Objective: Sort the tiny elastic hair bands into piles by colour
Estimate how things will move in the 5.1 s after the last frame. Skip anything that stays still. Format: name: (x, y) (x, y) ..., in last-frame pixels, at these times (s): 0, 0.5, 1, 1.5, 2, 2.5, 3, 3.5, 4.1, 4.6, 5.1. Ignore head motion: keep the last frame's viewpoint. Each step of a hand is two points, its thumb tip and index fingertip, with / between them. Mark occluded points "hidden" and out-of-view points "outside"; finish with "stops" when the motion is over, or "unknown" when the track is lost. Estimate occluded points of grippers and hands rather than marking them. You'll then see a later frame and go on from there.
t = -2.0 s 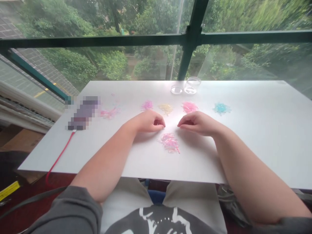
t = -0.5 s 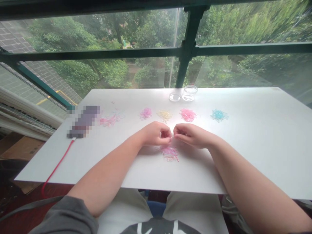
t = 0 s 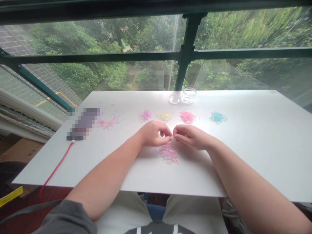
pale yellow elastic hair band: (173, 136) (172, 136) (172, 135) (171, 134) (168, 126) (168, 129) (165, 122) (166, 114) hidden hidden hidden
left hand: (170, 139)/(171, 138) (169, 137)/(169, 138) (169, 135)/(168, 136) (169, 134)/(168, 135) (161, 127)/(161, 129) (163, 129)/(163, 130) (161, 124)/(161, 125) (157, 120)/(158, 120) (163, 137)/(165, 135) (163, 140)/(164, 141) (171, 143)/(178, 141)
right hand: (177, 138)/(178, 140) (175, 137)/(175, 139) (175, 136)/(176, 137) (175, 135)/(176, 137) (176, 130)/(177, 131) (172, 130)/(172, 131) (171, 121)/(170, 123) (171, 115)/(167, 115) (187, 160)/(182, 153) (181, 153)/(178, 154) (183, 149)/(181, 152)

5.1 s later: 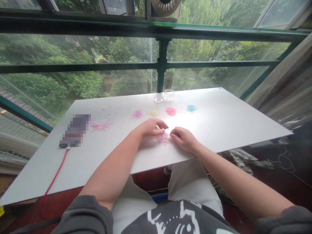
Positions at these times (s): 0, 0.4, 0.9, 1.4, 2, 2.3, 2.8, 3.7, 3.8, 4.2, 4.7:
pink elastic hair band: hidden (169, 134) (170, 132) (163, 120) (163, 120) (162, 118) (162, 121) stops
left hand: (163, 132)/(168, 130) (167, 136)/(168, 136) (168, 137)/(168, 134) (162, 121)/(162, 122) (160, 121)/(160, 123) (157, 119)/(156, 120) (161, 121)/(160, 123) (162, 123)/(159, 125) (162, 124)/(160, 125) (161, 124)/(160, 126) (159, 126)/(159, 127)
right hand: (173, 135)/(171, 138) (172, 134)/(172, 137) (173, 133)/(173, 135) (164, 122)/(165, 123) (166, 119)/(166, 121) (168, 117)/(169, 118) (163, 121)/(165, 122) (164, 122)/(164, 123) (164, 122)/(164, 124) (167, 118)/(169, 120) (166, 120)/(168, 121)

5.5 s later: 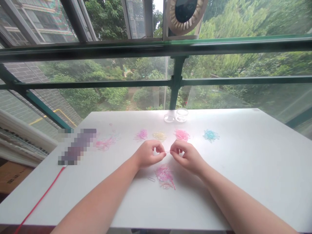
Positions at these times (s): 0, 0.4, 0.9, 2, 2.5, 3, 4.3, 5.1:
left hand: (164, 155)/(163, 156) (162, 154)/(160, 156) (165, 154)/(164, 153) (161, 148)/(162, 150) (161, 154)/(163, 153) (157, 157)/(161, 158) (165, 155)/(166, 155) (165, 156)/(165, 156)
right hand: (175, 154)/(174, 156) (177, 153)/(177, 155) (174, 153)/(174, 155) (193, 137)/(191, 133) (182, 147)/(182, 148) (176, 167)/(171, 167) (171, 154)/(172, 158) (170, 156)/(172, 157)

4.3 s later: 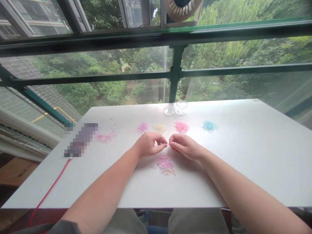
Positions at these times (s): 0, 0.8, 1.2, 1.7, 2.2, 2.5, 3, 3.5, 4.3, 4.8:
right hand: (171, 145)/(172, 148) (170, 146)/(172, 147) (170, 146)/(172, 147) (174, 140)/(176, 141) (175, 137)/(174, 137) (171, 143)/(171, 141) (171, 141)/(172, 143) (172, 141)/(173, 143) (174, 139)/(176, 141) (176, 138)/(178, 140)

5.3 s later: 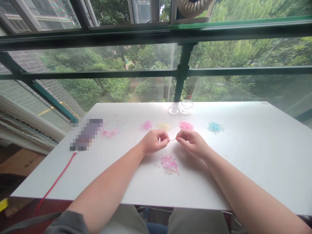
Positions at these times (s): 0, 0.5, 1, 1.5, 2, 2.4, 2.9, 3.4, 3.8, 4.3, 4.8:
pink elastic hair band: (173, 140) (172, 141) (173, 138) (172, 142) (189, 128) (191, 128) hidden hidden hidden hidden hidden
right hand: (178, 141)/(177, 142) (176, 142)/(177, 144) (180, 138)/(180, 141) (175, 141)/(176, 143) (192, 127)/(191, 130) (195, 128)/(192, 129) (208, 124)/(201, 120) (202, 127)/(196, 127) (200, 115)/(196, 116) (181, 119)/(180, 123) (207, 130)/(204, 133)

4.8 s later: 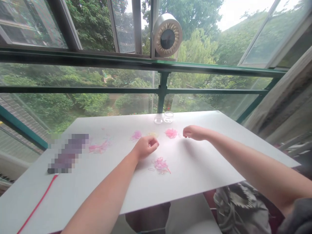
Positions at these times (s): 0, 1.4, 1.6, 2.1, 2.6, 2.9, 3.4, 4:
pale translucent elastic hair band: hidden hidden hidden (168, 150) (159, 141) stops
left hand: (158, 145)/(157, 147) (160, 158)/(161, 157) (161, 155)/(166, 155) (165, 154)/(166, 152) (158, 142)/(157, 143) (159, 143)/(158, 144) (159, 145)/(159, 146) (158, 144)/(156, 145)
right hand: (187, 134)/(184, 137) (172, 167)/(171, 169) (173, 165)/(172, 168) (169, 152)/(169, 155) (160, 142)/(162, 143) (161, 141)/(163, 143) (162, 141)/(165, 143) (162, 141)/(165, 144)

